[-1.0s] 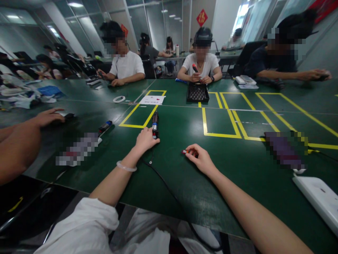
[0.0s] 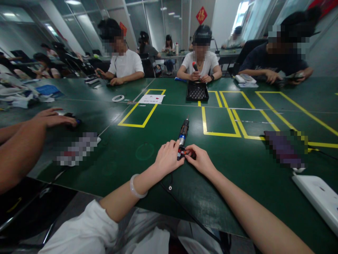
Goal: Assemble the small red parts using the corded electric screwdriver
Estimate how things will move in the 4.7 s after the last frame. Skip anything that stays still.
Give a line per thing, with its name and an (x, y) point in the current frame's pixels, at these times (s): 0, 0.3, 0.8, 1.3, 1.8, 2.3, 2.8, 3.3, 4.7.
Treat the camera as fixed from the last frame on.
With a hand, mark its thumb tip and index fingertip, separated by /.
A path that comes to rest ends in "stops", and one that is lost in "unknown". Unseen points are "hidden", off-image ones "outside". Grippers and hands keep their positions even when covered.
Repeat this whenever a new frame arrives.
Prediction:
corded electric screwdriver: (183, 137) (182, 136) (158, 126) (138, 119) (139, 117) (137, 121) stops
left hand: (184, 157)/(181, 142) (183, 154)/(181, 139) (158, 139)/(154, 127) (136, 131)/(132, 123) (139, 125)/(139, 124) (188, 149)/(191, 143) (185, 150)/(185, 149) (186, 152)/(186, 150) (185, 154)/(186, 151)

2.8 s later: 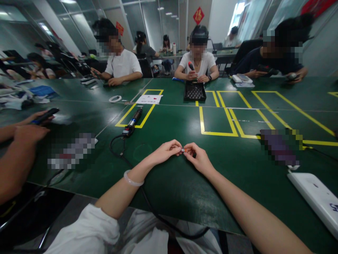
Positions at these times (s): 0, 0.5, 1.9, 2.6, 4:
left hand: (182, 150)/(182, 149) (183, 152)/(183, 150) (182, 154)/(183, 151) (182, 150)/(183, 152) (133, 135)/(131, 124)

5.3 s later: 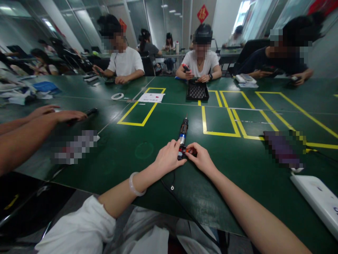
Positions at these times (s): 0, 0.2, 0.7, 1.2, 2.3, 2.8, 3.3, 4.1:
corded electric screwdriver: (183, 135) (183, 136) (183, 135) (156, 124) (132, 116) (130, 118) stops
left hand: (185, 160)/(183, 143) (185, 160)/(182, 143) (182, 152)/(181, 137) (156, 138)/(152, 127) (137, 123)/(133, 122) (186, 150)/(190, 146) (185, 150)/(184, 154) (184, 153)/(184, 151)
right hand: (187, 153)/(187, 151) (187, 153)/(186, 152) (186, 156)/(182, 152) (185, 158)/(182, 157) (184, 159)/(181, 158) (184, 157)/(183, 150) (185, 155)/(185, 152) (187, 154)/(186, 150)

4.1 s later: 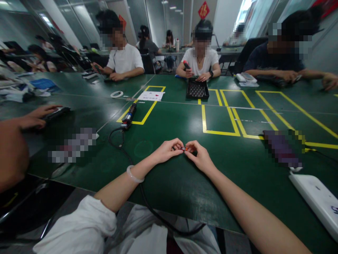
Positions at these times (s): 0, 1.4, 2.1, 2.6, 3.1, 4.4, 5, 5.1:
corded electric screwdriver: (129, 116) (130, 115) (152, 123) (179, 132) (182, 134) (138, 118) (127, 115) (128, 115)
left hand: (183, 152)/(183, 149) (131, 128)/(129, 119) (158, 138)/(152, 128) (183, 154)/(182, 139) (183, 156)/(184, 139) (139, 130)/(134, 121) (128, 124)/(124, 122) (133, 121)/(130, 121)

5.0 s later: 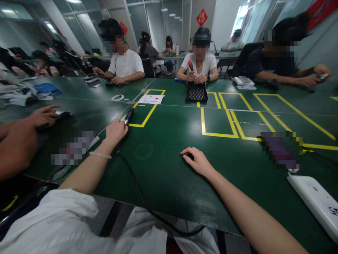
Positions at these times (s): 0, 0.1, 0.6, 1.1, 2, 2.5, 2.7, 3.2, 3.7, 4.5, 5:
corded electric screwdriver: (128, 119) (129, 118) (127, 121) (127, 121) (127, 121) (127, 121) (127, 121) (127, 121) (129, 120) (178, 135) (180, 136)
small red part with metal tip: hidden hidden (181, 154) (184, 152) (184, 150) (184, 150) (184, 150) (183, 150) (182, 152) (187, 149) (184, 151)
left hand: (129, 127)/(125, 125) (134, 124)/(131, 124) (185, 150)/(191, 143) (184, 152)/(184, 150) (183, 153)/(183, 150) (183, 153)/(183, 150) (183, 153)/(183, 150) (138, 130)/(133, 121) (133, 132)/(129, 127) (181, 153)/(179, 138) (183, 156)/(182, 140)
right hand: (185, 156)/(182, 155) (184, 156)/(182, 155) (183, 155)/(183, 151) (184, 154)/(185, 149) (184, 153)/(185, 149) (185, 152)/(185, 150) (185, 152)/(185, 150) (185, 152)/(185, 150) (184, 153)/(184, 151) (188, 150)/(188, 149) (187, 154)/(184, 149)

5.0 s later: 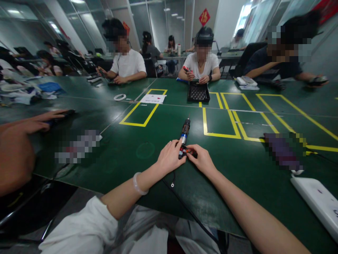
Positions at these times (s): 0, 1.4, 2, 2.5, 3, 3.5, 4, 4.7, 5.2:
corded electric screwdriver: (184, 135) (137, 120) (133, 119) stops
small red part with metal tip: (186, 151) hidden hidden (179, 146) (185, 152) stops
left hand: (185, 156)/(185, 140) (134, 133)/(131, 123) (130, 128)/(125, 128) (180, 144)/(185, 139) (184, 149)/(184, 151) (185, 154)/(184, 150) (184, 153)/(183, 150) (181, 154)/(181, 156) (181, 152)/(181, 156)

